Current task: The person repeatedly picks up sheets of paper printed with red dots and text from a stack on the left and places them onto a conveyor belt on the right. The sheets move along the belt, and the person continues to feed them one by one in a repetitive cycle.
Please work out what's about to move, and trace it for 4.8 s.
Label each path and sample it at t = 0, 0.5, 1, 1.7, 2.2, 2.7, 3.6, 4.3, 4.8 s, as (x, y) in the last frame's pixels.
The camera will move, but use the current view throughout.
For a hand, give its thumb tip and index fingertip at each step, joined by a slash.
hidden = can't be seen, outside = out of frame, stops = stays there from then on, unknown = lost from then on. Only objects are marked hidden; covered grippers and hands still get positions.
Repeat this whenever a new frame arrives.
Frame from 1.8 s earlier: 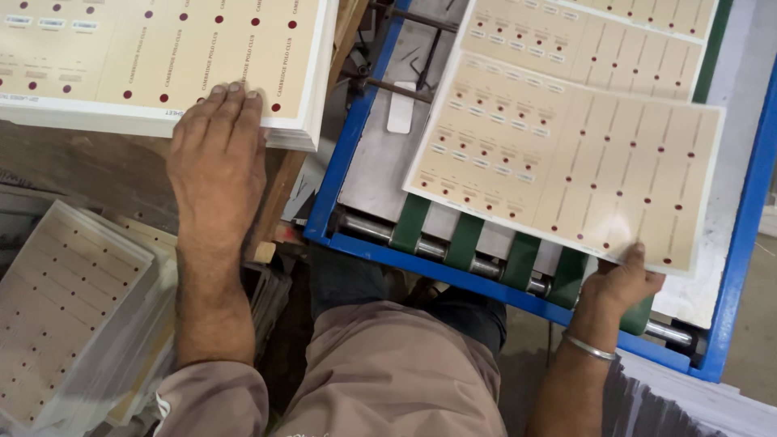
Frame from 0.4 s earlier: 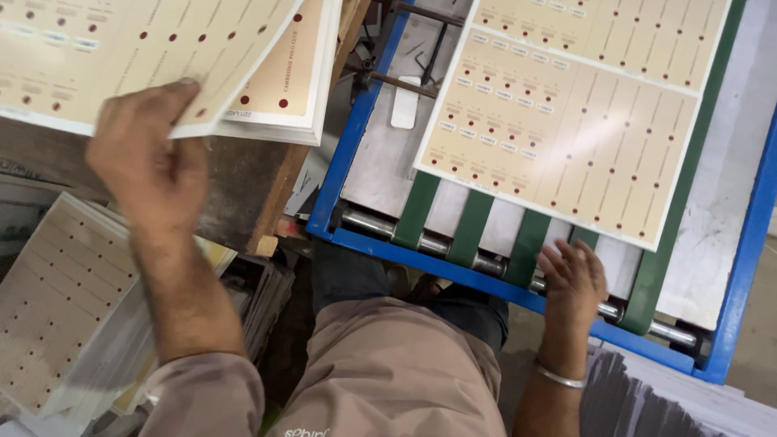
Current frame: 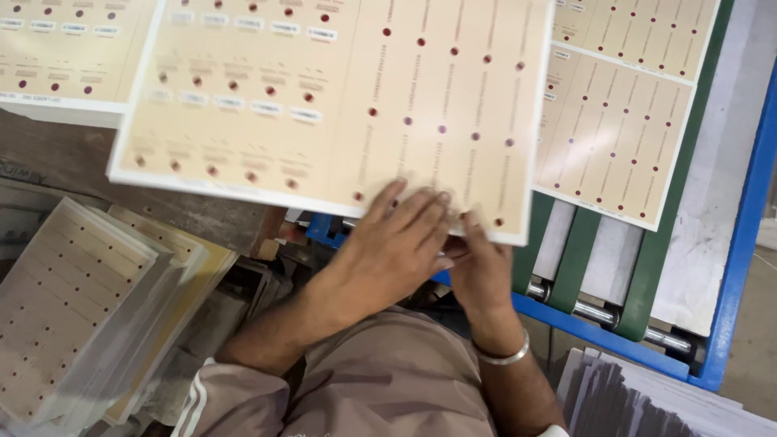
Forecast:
cream sheet with red dots: (340, 91) (556, 167) (544, 194) (557, 151) (587, 113) (587, 113) (587, 113) (587, 113) hidden
cream sheet with red dots: (73, 42) (73, 42) (156, 49) (154, 53) (163, 43) (358, 83) (557, 169) (577, 125) (577, 125)
cream sheet with red dots: hidden hidden hidden hidden hidden (88, 30) (165, 35) (160, 39) (324, 97)
left hand: (445, 257)/(447, 208) (273, 122)/(262, 83) (248, 124)/(258, 107) (270, 132)/(255, 95) (240, 146)/(256, 101) (442, 259)/(451, 204) (265, 114)/(263, 87) (256, 141)/(266, 105) (441, 250)/(450, 207)
right hand: (472, 221)/(469, 202) (634, 252)/(646, 250) (623, 287)/(632, 289) (611, 251)/(607, 239) (595, 240)/(587, 233) (467, 223)/(471, 191) (626, 271)/(638, 268) (601, 251)/(590, 242) (459, 226)/(455, 199)

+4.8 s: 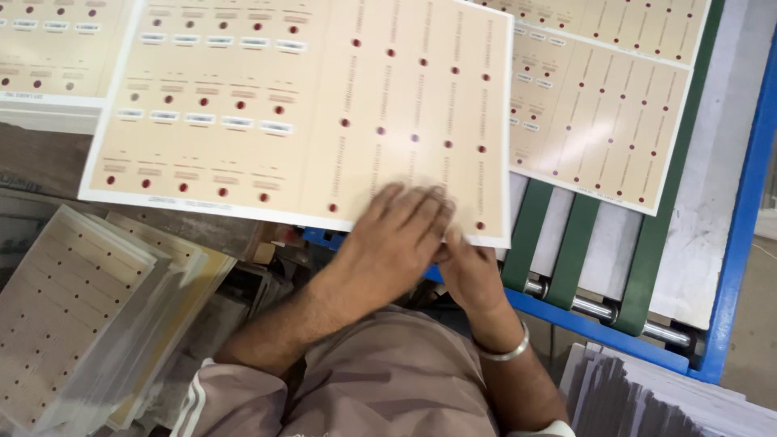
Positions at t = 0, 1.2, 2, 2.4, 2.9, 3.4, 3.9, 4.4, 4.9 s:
cream sheet with red dots: (306, 103) (546, 162) (561, 7) stops
cream sheet with red dots: (61, 42) (148, 54) (144, 64) (257, 68) (548, 125) (550, 168) (544, 139) (564, 107) (565, 71)
cream sheet with red dots: hidden hidden hidden (22, 59) (22, 59) (146, 50) (152, 56) (149, 52) (156, 32)
left hand: (435, 249)/(442, 205) (245, 132)/(257, 113) (258, 160)/(254, 122) (362, 186)/(367, 146) (302, 160)/(265, 95) (256, 124)/(248, 91) (255, 128)/(247, 100) (253, 135)/(245, 100) (269, 120)/(247, 89)
right hand: (453, 224)/(449, 197) (628, 252)/(633, 246) (534, 234)/(525, 225) (452, 220)/(446, 187) (620, 219)/(635, 214) (623, 254)/(636, 257) (611, 223)/(606, 212) (604, 198)/(607, 185) (611, 152)/(610, 143)

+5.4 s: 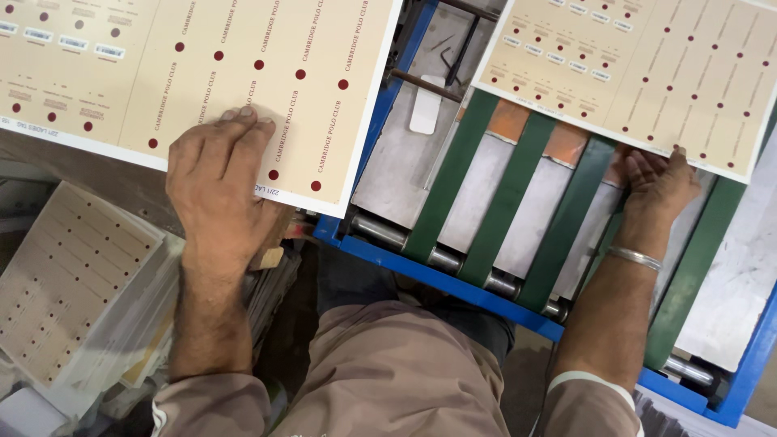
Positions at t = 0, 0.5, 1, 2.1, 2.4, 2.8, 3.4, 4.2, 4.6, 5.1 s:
cream sheet with red dots: (631, 58) (685, 67) (685, 67) hidden hidden hidden hidden hidden hidden hidden
cream sheet with red dots: (158, 70) (346, 99) (634, 145) (651, 17) (651, 17) (651, 17) (651, 17) (651, 17) hidden hidden
cream sheet with red dots: hidden (65, 64) (145, 62) (353, 125) (615, 181) (602, 187) (601, 172) (623, 139) (727, 46) (727, 46)
cream sheet with red dots: hidden hidden hidden (83, 120) (83, 120) (83, 120) (83, 120) (82, 102) (111, 82) (483, 153)
left hand: (290, 167)/(266, 127) (437, 242)/(450, 194) (269, 163)/(259, 128) (438, 320)/(453, 280) (403, 331)/(406, 283) (402, 340)/(400, 280) (268, 175)/(253, 148) (260, 188)/(247, 168) (230, 187)/(225, 163) (425, 309)/(419, 269)
right hand: (677, 154)/(664, 151) (491, 234)/(495, 197) (692, 244)/(703, 241) (505, 211)/(509, 200) (668, 263)/(687, 262) (646, 272)/(661, 287) (639, 256)/(630, 244) (552, 183)/(583, 162) (548, 189)/(566, 165) (596, 233)/(611, 217)

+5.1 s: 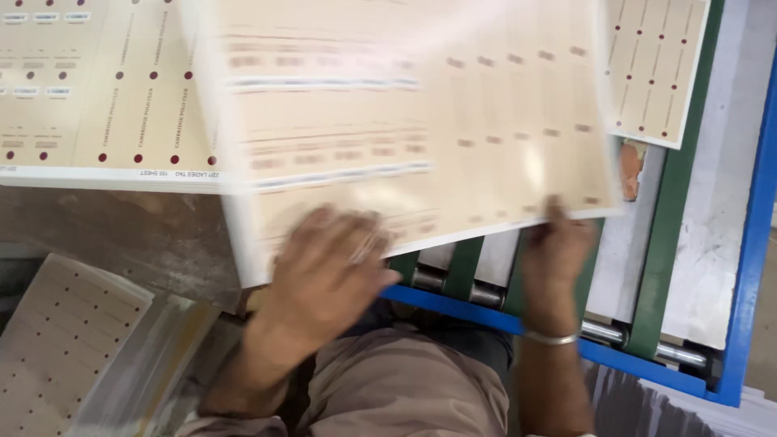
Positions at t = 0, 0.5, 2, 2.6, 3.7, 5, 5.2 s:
cream sheet with red dots: (413, 109) (567, 142) (536, 26) (536, 26) (536, 26) hidden hidden
cream sheet with red dots: (103, 75) (97, 84) (569, 132) (540, 153) (562, 25) stops
cream sheet with red dots: hidden hidden (88, 105) (99, 105) (215, 117) (505, 154) (507, 143)
cream sheet with red dots: hidden hidden hidden hidden outside (90, 107) (86, 105)
left hand: (397, 270)/(384, 231) (224, 178)/(212, 155) (228, 177)/(196, 126) (207, 178)/(212, 152) (350, 224)/(358, 187) (212, 166)/(206, 146) (213, 169)/(204, 147)
right hand: (554, 196)/(564, 181) (639, 225)/(651, 219) (625, 209)/(643, 207) (618, 231)/(631, 220) (420, 232)/(413, 203) (620, 224)/(619, 219) (617, 227)/(609, 223)

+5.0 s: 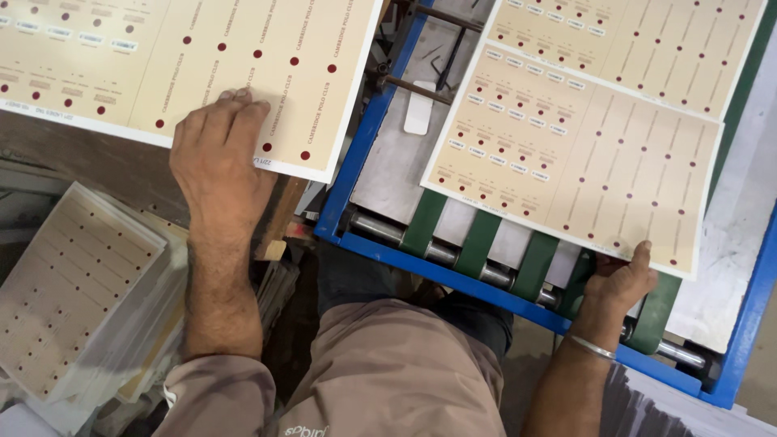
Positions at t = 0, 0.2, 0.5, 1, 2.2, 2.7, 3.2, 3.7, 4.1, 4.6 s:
cream sheet with red dots: (573, 155) (578, 144) (618, 1) (618, 1) (618, 1) (618, 1) (618, 1) hidden hidden hidden
cream sheet with red dots: (158, 55) (155, 52) (167, 42) (352, 94) (567, 160) (606, 135) (589, 92) outside stops
cream sheet with red dots: hidden hidden hidden (70, 30) (148, 38) (135, 45) (118, 50) (279, 83) (558, 103) (586, 149)
cream sheet with red dots: hidden hidden hidden hidden hidden hidden hidden (45, 79) (45, 79) (153, 44)
left hand: (260, 132)/(259, 110) (260, 135)/(257, 111) (242, 143)/(251, 99) (430, 259)/(424, 201) (256, 130)/(254, 107) (249, 134)/(249, 112) (245, 141)/(243, 113) (416, 184)/(424, 145) (308, 144)/(271, 84) (237, 121)/(249, 94)
right hand: (645, 243)/(643, 237) (641, 245)/(632, 240) (593, 239)/(584, 227) (484, 206)/(494, 185) (634, 248)/(638, 243) (654, 218)/(660, 215) (655, 180)/(646, 170) (505, 204)/(498, 169) (620, 195)/(637, 189) (638, 239)/(648, 241)

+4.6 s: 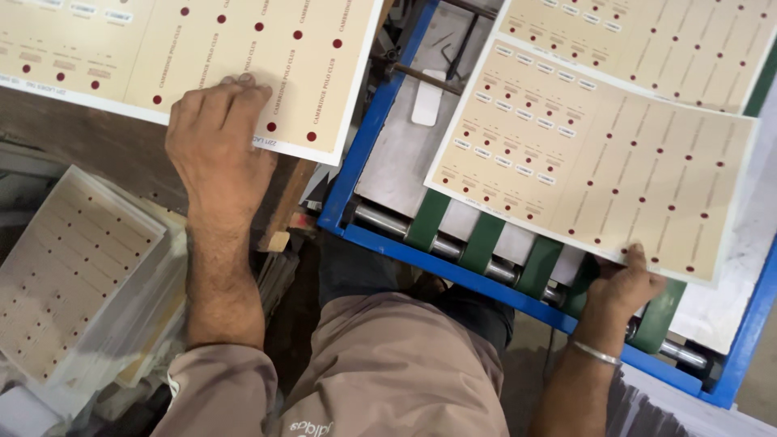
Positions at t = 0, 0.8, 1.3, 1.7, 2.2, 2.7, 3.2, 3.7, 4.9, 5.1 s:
cream sheet with red dots: (589, 158) (617, 120) (603, 76) (653, 19) (653, 19) (653, 19) (653, 19) hidden hidden hidden
cream sheet with red dots: (164, 46) (142, 35) (150, 24) (153, 14) (596, 78) (607, 125) (621, 90) stops
cream sheet with red dots: hidden hidden hidden hidden (155, 5) (163, 26) (154, 26) (359, 86) (573, 137) (578, 122)
cream sheet with red dots: hidden hidden hidden hidden hidden hidden hidden (86, 15) (158, 22) (151, 18)
left hand: (245, 124)/(259, 97) (246, 137)/(257, 98) (239, 129)/(255, 90) (234, 122)/(243, 82) (355, 166)/(327, 102) (267, 131)/(269, 104) (244, 134)/(228, 95) (421, 225)/(434, 183) (279, 141)/(283, 96) (264, 129)/(268, 84)
right hand: (635, 246)/(646, 248) (637, 200)/(643, 188) (649, 154)/(635, 149) (564, 172)/(546, 165) (643, 192)/(657, 195) (661, 219)/(672, 210) (630, 213)/(619, 209) (465, 211)/(468, 181) (617, 229)/(600, 225) (602, 234)/(590, 226)

